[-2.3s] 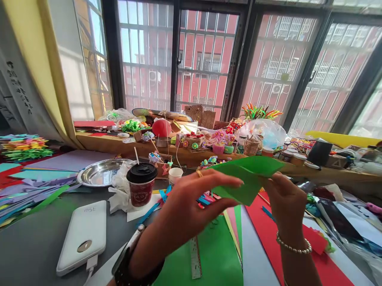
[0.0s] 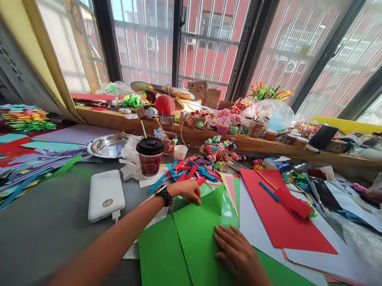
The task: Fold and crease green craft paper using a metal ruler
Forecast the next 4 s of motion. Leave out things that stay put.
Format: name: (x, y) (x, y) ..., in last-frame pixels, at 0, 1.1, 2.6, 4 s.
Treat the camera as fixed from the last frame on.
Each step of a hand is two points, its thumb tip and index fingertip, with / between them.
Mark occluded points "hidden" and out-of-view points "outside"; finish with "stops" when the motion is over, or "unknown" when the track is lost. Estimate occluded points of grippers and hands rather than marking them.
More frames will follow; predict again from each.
green craft paper sheet: (194, 234) (194, 236) (181, 232) (192, 238)
left hand: (204, 208)/(197, 204) (203, 206)/(201, 205) (218, 249)/(223, 221) (213, 217)/(212, 202)
right hand: (217, 256)/(210, 237) (216, 254)/(215, 227) (225, 241)/(222, 217) (228, 225)/(229, 207)

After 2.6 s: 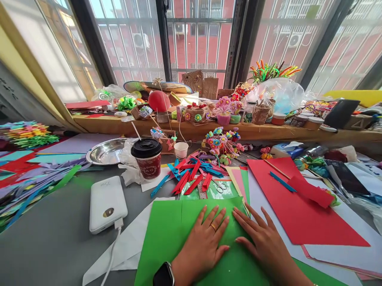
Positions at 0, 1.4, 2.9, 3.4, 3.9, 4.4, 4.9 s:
green craft paper sheet: (188, 234) (201, 239) (225, 239) (222, 227) (226, 218) (223, 210) (242, 247)
left hand: (229, 250)/(232, 220) (221, 216)/(219, 199) (225, 201)/(217, 203) (212, 183)/(208, 185) (210, 195)/(203, 198) (207, 190)/(199, 195) (234, 195)/(235, 193)
right hand: (236, 240)/(231, 215) (238, 222)/(237, 202) (226, 181)/(226, 185) (225, 200)/(225, 201) (235, 189)/(237, 192) (240, 191)/(244, 197) (239, 203)/(246, 206)

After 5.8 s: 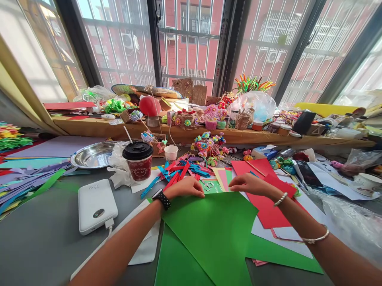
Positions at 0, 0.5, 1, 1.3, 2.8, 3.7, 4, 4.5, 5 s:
green craft paper sheet: (215, 230) (224, 235) (245, 241) (239, 241) (208, 248) (205, 236) (204, 233) (206, 220) (203, 237)
metal ruler with red edge: hidden hidden (190, 202) (190, 202) (190, 202) (194, 193) (192, 185) (206, 169) (183, 182)
left hand: (205, 197)/(203, 199) (204, 201)/(200, 204) (189, 196)/(188, 198) (196, 215)/(191, 215) (164, 224)/(159, 231) (159, 218)/(159, 223) (157, 217)/(155, 222) (151, 211)/(152, 217) (156, 227)/(154, 234)
right hand: (230, 190)/(230, 193) (217, 200)/(219, 202) (230, 202)/(233, 206) (229, 205)/(233, 208) (197, 213)/(196, 205) (201, 198)/(194, 196) (200, 190)/(193, 191) (214, 173)/(213, 174) (194, 183)/(192, 188)

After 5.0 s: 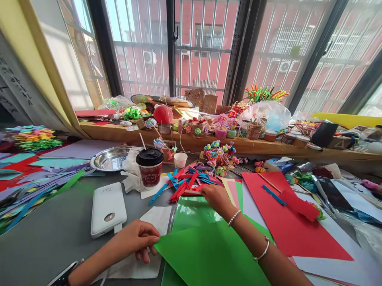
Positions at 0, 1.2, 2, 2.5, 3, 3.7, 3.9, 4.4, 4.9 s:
green craft paper sheet: (212, 256) (213, 244) (213, 244) (213, 244) (213, 244) (217, 245) (217, 248) (209, 253) (210, 254)
metal ruler with red edge: (194, 192) (237, 196) (209, 206) (207, 208) (205, 210) (204, 227) (210, 220) (210, 221) (209, 224)
left hand: (164, 238)/(160, 245) (155, 237)/(141, 245) (209, 219)/(197, 225) (207, 220)/(198, 229) (207, 220)/(193, 224) (211, 222)/(213, 206) (218, 218)/(217, 199) (213, 210)/(215, 198) (212, 212)/(214, 199)
right hand: (203, 194)/(200, 199) (240, 193)/(242, 194) unknown

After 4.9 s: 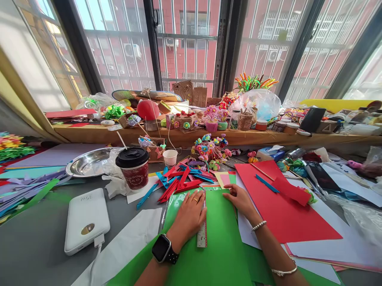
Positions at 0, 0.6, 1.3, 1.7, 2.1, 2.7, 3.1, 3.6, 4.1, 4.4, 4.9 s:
metal ruler with red edge: (202, 221) (201, 233) stops
left hand: (205, 208)/(207, 194) (204, 216)/(206, 202) (204, 215)/(208, 200) (206, 215)/(207, 201) (204, 215)/(206, 201) stops
right hand: (224, 193)/(224, 188) (221, 196)/(217, 195) (219, 197)/(213, 191) (224, 198)/(223, 197) (224, 198)/(224, 198) (223, 196)/(225, 199) (220, 200)/(224, 202) (218, 203)/(220, 209) (216, 218)/(234, 219) (210, 212)/(227, 215) (208, 213)/(226, 216)

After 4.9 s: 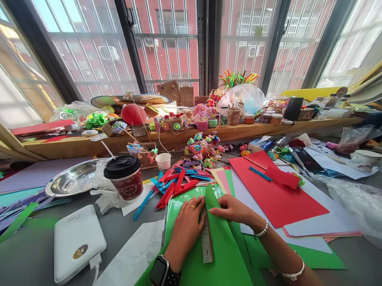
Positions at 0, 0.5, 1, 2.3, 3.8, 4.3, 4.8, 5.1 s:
right hand: (209, 213)/(226, 213) (208, 213)/(226, 213) (207, 213)/(223, 214) (217, 203)/(232, 205) (210, 214)/(222, 216) (216, 208)/(230, 209) (212, 215)/(222, 218) (217, 211)/(227, 214)

